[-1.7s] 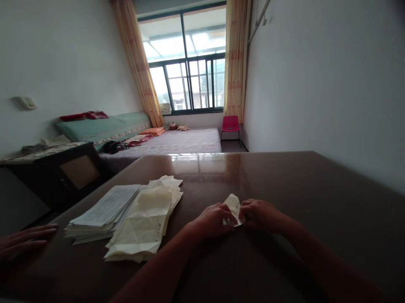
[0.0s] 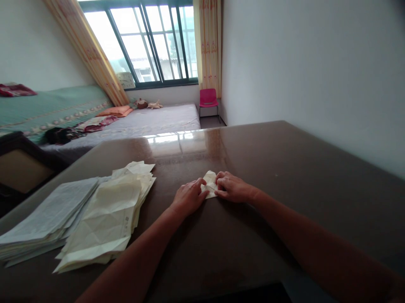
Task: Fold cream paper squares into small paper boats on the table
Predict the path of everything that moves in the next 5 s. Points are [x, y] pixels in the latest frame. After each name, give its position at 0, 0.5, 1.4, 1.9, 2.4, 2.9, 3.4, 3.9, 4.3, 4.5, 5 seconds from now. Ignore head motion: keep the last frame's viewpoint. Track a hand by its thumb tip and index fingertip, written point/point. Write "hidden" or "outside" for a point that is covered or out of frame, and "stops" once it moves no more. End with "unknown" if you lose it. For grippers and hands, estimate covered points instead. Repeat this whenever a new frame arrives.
left hand: [207, 191]/[206, 187] [208, 191]/[210, 184] [218, 218]/[220, 192] [217, 210]/[221, 192] [216, 201]/[220, 194] [213, 200]/[218, 195] [210, 199]/[215, 195] [203, 196]/[212, 193] [208, 193]/[209, 196] [208, 193]/[209, 196] [205, 191]/[202, 171]
right hand: [215, 193]/[219, 193] [215, 193]/[218, 192] [219, 194]/[217, 190] [226, 193]/[218, 198] [228, 195]/[215, 197] [229, 188]/[213, 184] [219, 184]/[213, 178] [221, 185]/[222, 184] [217, 184]/[217, 172] [218, 190]/[218, 179] [218, 184]/[220, 183]

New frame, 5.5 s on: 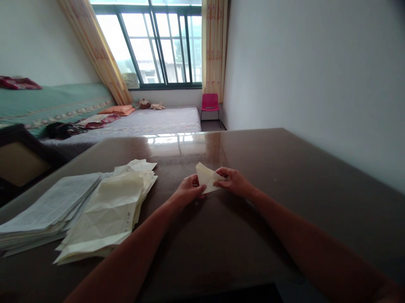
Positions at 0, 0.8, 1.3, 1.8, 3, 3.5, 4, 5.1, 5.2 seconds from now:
small folded cream paper: [208, 178] [199, 177] [206, 180] [208, 172] [212, 186] stops
left hand: [210, 186]/[208, 180] [204, 175]/[205, 180] [206, 177]/[207, 184] [205, 176]/[207, 179] [201, 190]/[201, 194] [199, 181]/[201, 181] [199, 183]/[206, 177] [200, 192]/[207, 190] [200, 192]/[207, 190]
right hand: [215, 184]/[214, 178] [210, 192]/[199, 184] [209, 188]/[210, 190] [208, 185]/[209, 188] [227, 197]/[215, 187] [219, 184]/[218, 185] [221, 186]/[216, 184] [229, 195]/[227, 197] [228, 192]/[227, 195]

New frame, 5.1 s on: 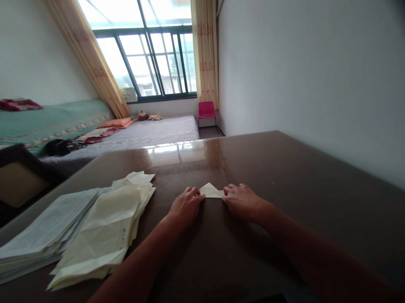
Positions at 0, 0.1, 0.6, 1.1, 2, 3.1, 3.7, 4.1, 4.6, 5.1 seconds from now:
small folded cream paper: [211, 192] [211, 192] [212, 196] [212, 199] [215, 199] [221, 201] [220, 201] [217, 199] stops
left hand: [199, 201]/[206, 199] [199, 201]/[206, 199] [204, 200]/[205, 201] [205, 203]/[209, 200] [212, 205]/[211, 201] [215, 208]/[221, 205] [216, 209]/[221, 205] [215, 204]/[216, 204] [212, 206]/[220, 201] [214, 203]/[218, 189]
right hand: [228, 203]/[226, 205] [227, 200]/[227, 203] [216, 196]/[212, 190] [221, 193]/[217, 192] [226, 196]/[223, 197] [226, 199]/[223, 193] [228, 199]/[224, 200] [230, 199]/[225, 200] [224, 195]/[223, 191] [224, 199]/[224, 196]

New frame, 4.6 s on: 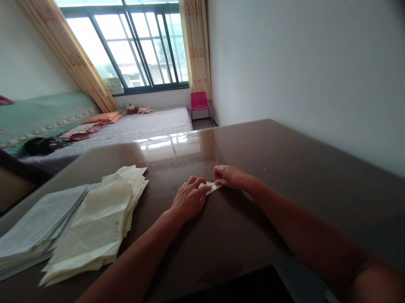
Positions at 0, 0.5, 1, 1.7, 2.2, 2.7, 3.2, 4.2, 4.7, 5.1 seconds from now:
small folded cream paper: [211, 188] [210, 189] [204, 196] [204, 198] [207, 188] [209, 181] [203, 181] [198, 175] [204, 177] [212, 184]
left hand: [205, 195]/[213, 189] [207, 192]/[210, 178] [209, 196]/[207, 183] [207, 195]/[213, 183] [203, 189]/[208, 177] [208, 190]/[211, 190] [209, 191]/[207, 184] [200, 178]/[200, 182] [194, 176]/[191, 171] [208, 192]/[212, 193]
right hand: [217, 183]/[216, 180] [217, 187]/[217, 185] [217, 190]/[215, 187] [215, 190]/[214, 187] [216, 186]/[216, 186] [216, 181]/[217, 180] [206, 183]/[207, 180] [212, 163]/[214, 166] [210, 179]/[207, 169] [216, 179]/[211, 179]

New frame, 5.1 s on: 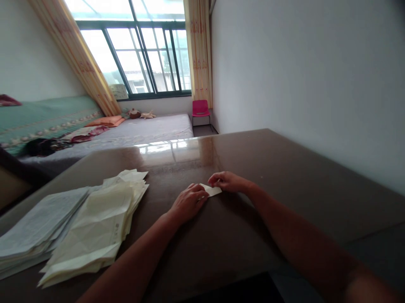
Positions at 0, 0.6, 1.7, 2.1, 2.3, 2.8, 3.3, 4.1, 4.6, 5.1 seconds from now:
small folded cream paper: [210, 190] [213, 191] [214, 193] [213, 192] [213, 192] [206, 192] [207, 192] [204, 184] [205, 186] [206, 188]
left hand: [206, 198]/[211, 199] [209, 196]/[213, 192] [208, 197]/[214, 189] [210, 197]/[211, 198] [209, 195]/[210, 195] [205, 195]/[207, 179] [204, 194]/[210, 181] [193, 185]/[194, 187] [194, 189]/[197, 189] [200, 193]/[203, 196]
right hand: [214, 186]/[210, 185] [224, 195]/[219, 193] [225, 192]/[216, 194] [219, 190]/[216, 191] [219, 191]/[217, 189] [218, 193]/[217, 192] [215, 194]/[214, 193] [217, 188]/[216, 184] [218, 188]/[213, 187] [218, 190]/[216, 191]

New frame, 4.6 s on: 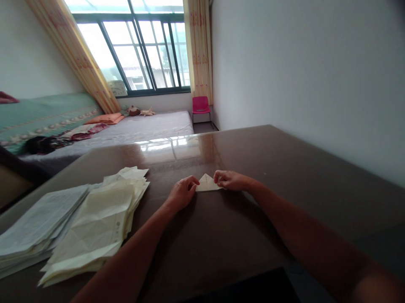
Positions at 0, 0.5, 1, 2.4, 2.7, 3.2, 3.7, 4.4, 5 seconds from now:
small folded cream paper: [207, 183] [209, 185] [210, 184] [211, 181] [210, 180] [207, 180] [215, 180] [205, 189] [207, 189]
left hand: [196, 186]/[199, 186] [202, 190]/[205, 193] [205, 191]/[205, 190] [204, 186]/[206, 182] [203, 182]/[205, 180] [202, 181]/[202, 179] [209, 186]/[212, 180] [197, 189]/[197, 188] [199, 191]/[202, 194]
right hand: [220, 186]/[216, 184] [221, 187]/[218, 188] [219, 193]/[217, 184] [217, 183]/[215, 177] [210, 183]/[212, 175] [209, 182]/[210, 175] [214, 186]/[215, 177] [213, 186]/[210, 184] [220, 188]/[214, 192]

